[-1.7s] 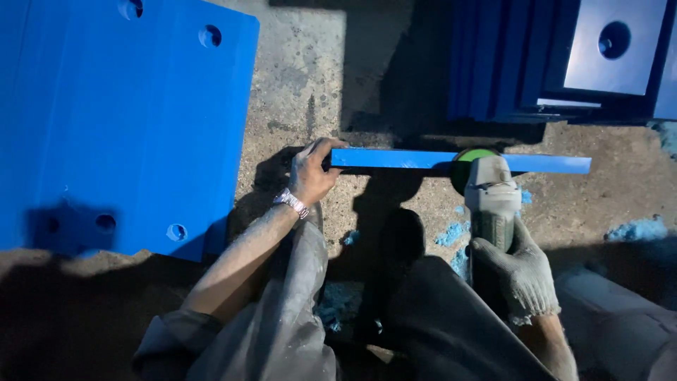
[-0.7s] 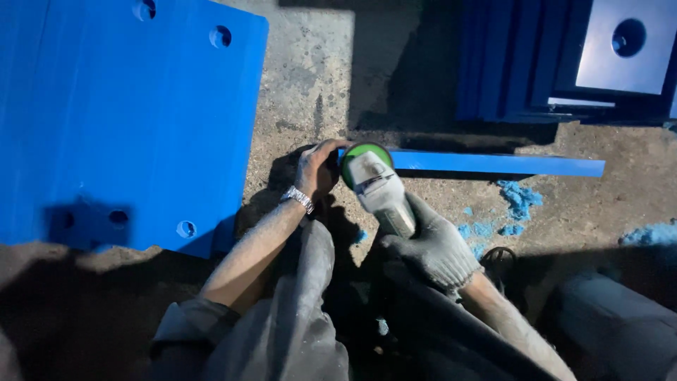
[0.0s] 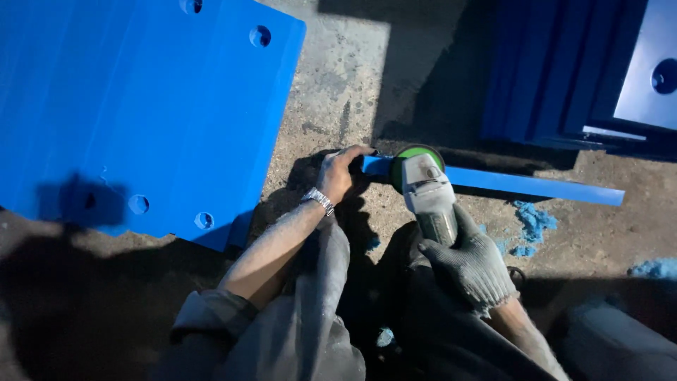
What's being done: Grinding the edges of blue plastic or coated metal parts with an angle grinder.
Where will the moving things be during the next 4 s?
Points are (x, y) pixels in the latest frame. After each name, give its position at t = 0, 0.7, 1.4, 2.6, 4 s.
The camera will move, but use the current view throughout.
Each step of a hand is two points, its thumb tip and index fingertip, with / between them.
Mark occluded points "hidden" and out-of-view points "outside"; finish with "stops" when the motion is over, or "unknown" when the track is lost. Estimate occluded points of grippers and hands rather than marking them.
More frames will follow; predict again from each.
angle grinder with green disc: (428, 194) (580, 232) (602, 265) (559, 240) (533, 222)
long blue plate with two holes: (492, 182) (477, 181) (474, 123) (524, 92) (510, 62)
left hand: (362, 165)/(370, 153) (350, 176)/(365, 154) (394, 123)/(391, 77) (514, 146)/(558, 117) (513, 138)/(562, 111)
right hand: (415, 245)/(442, 203) (564, 273)/(575, 254) (542, 352)/(542, 334) (520, 299)/(546, 264) (510, 296)/(536, 250)

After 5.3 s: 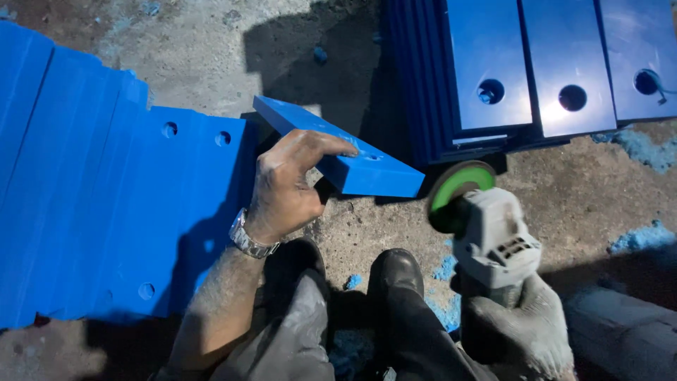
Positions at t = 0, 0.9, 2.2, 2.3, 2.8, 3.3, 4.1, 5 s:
angle grinder with green disc: (495, 243) (544, 273) (497, 270) (503, 275) (512, 276) (519, 246) (560, 239) (441, 236)
long blue plate with two holes: (344, 148) (355, 170) (427, 247) (433, 247) (416, 214) (411, 219) stops
left hand: (345, 181)/(351, 152) (410, 228)/(423, 224) (342, 230)/(339, 202) (330, 221)/(335, 204) (319, 228)/(306, 214) (304, 239)/(310, 220) (310, 229)/(312, 218) (311, 234)/(314, 218)
right hand: (479, 309)/(499, 284) (527, 317)/(538, 309) (481, 312)/(497, 299) (488, 316)/(503, 304) (495, 318)/(515, 312) (503, 282)/(519, 277) (532, 267)/(560, 276) (420, 272)/(455, 253)

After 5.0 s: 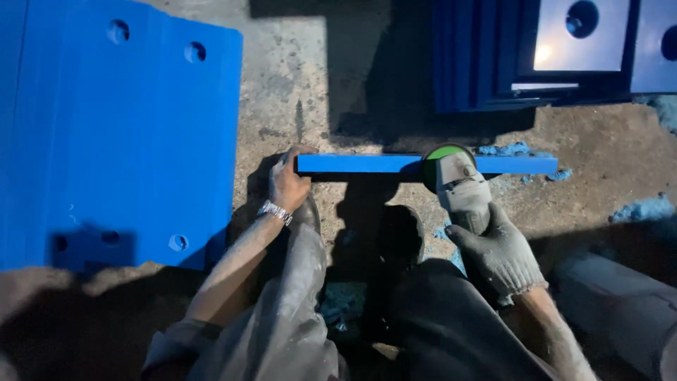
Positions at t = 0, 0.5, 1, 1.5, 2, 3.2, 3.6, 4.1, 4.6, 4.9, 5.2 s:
angle grinder with green disc: (462, 190) (383, 183) (337, 182) (363, 180) (514, 202) (541, 213) (519, 207) (497, 197) (501, 197) (532, 197) (542, 203)
long blue plate with two holes: (423, 164) (434, 167) (449, 166) (441, 164) (424, 169) (409, 66) (417, 64) (384, 44) (389, 39) (405, 53) (411, 61)
left hand: (307, 172)/(312, 155) (311, 168)/(312, 151) (323, 173)/(319, 151) (310, 166)/(314, 148) (308, 177)/(313, 157) (372, 104)/(396, 56) (407, 112)/(416, 70) (420, 127)/(427, 85) (449, 146)/(453, 99) (443, 140)/(449, 86) (423, 124)/(426, 74)
right hand: (435, 228)/(470, 209) (374, 223)/(405, 193) (332, 218)/(363, 180) (356, 224)/(387, 186) (497, 239)/(516, 222) (513, 275)/(533, 242) (499, 283)/(522, 232) (481, 286)/(508, 215) (483, 286)/(513, 217) (504, 280)/(529, 225) (512, 279)/(535, 232)

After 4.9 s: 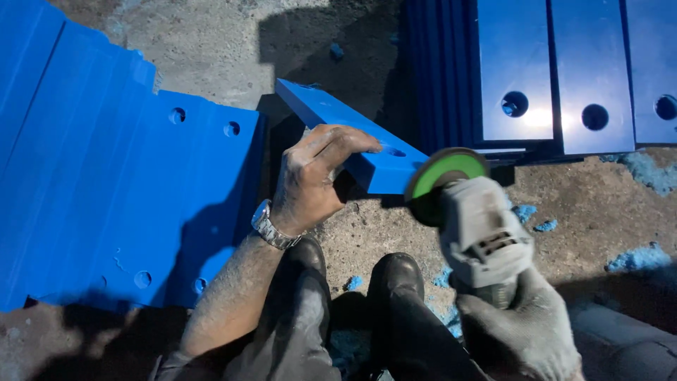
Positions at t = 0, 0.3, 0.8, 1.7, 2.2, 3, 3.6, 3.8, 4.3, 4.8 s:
angle grinder with green disc: (481, 235) (495, 242) (480, 234) (497, 268) (492, 263) (482, 255) (476, 257) (474, 257) (498, 277) (501, 280)
long blue plate with two holes: hidden hidden hidden (344, 180) (331, 190) (177, 217) (184, 223) (181, 219) (302, 151) (302, 151)
left hand: (384, 185)/(376, 148) (366, 174)/(357, 141) (353, 179)/(346, 146) (390, 243)/(399, 242) (358, 202)/(348, 209) (193, 237)/(182, 228) (244, 237)/(195, 219) (237, 240)/(202, 221) (340, 171)/(333, 156) outside
right hand: (467, 311)/(485, 261) (478, 312)/(495, 269) (469, 309)/(482, 264) (483, 318)/(497, 295) (482, 311)/(496, 299) (474, 301)/(480, 276) (466, 304)/(475, 280) (466, 303)/(474, 281) (478, 329)/(470, 305) (483, 328)/(469, 305)

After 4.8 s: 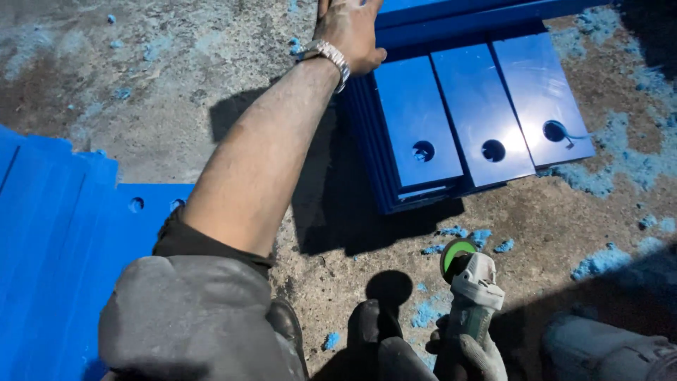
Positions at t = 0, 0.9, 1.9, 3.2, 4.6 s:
angle grinder with green disc: (475, 288) (488, 292) (502, 294) (395, 279) (423, 284)
long blue plate with two holes: (444, 6) (521, 79) (358, 240) (324, 263) (325, 264)
left hand: (374, 45)/outside (410, 93)/(433, 81) (266, 267)/(258, 254) (285, 278)/(284, 256) (287, 275)/(285, 254)
right hand: (464, 339)/(451, 317) (476, 341)/(459, 321) outside (390, 333)/(418, 297) (426, 344)/(440, 307)

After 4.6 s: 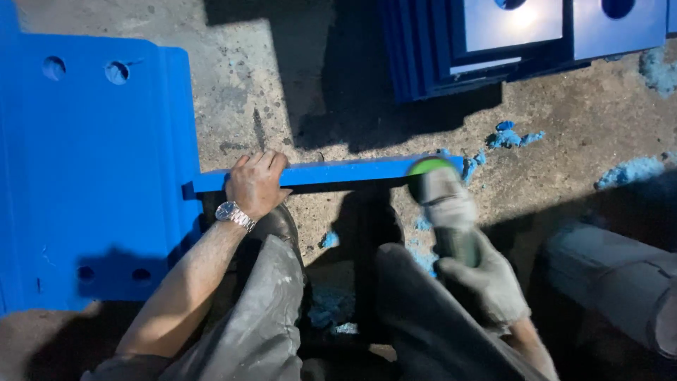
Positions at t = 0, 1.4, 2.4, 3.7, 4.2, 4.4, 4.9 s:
angle grinder with green disc: (446, 203) (455, 199) (528, 193) (471, 186) (428, 190) (456, 194) (449, 200)
long blue plate with two holes: (330, 174) (336, 172) (366, 169) (395, 168) stops
left hand: (285, 184)/(282, 159) (292, 186)/(287, 159) (319, 180)/(318, 154) (276, 181)/(280, 165) (274, 182)/(279, 165) (271, 184)/(277, 164) (275, 180)/(278, 163)
right hand: (444, 266)/(460, 227) (452, 266)/(473, 228) (512, 256)/(521, 231) (444, 246)/(472, 216) (420, 250)/(447, 216) (453, 259)/(472, 222) (436, 263)/(461, 228)

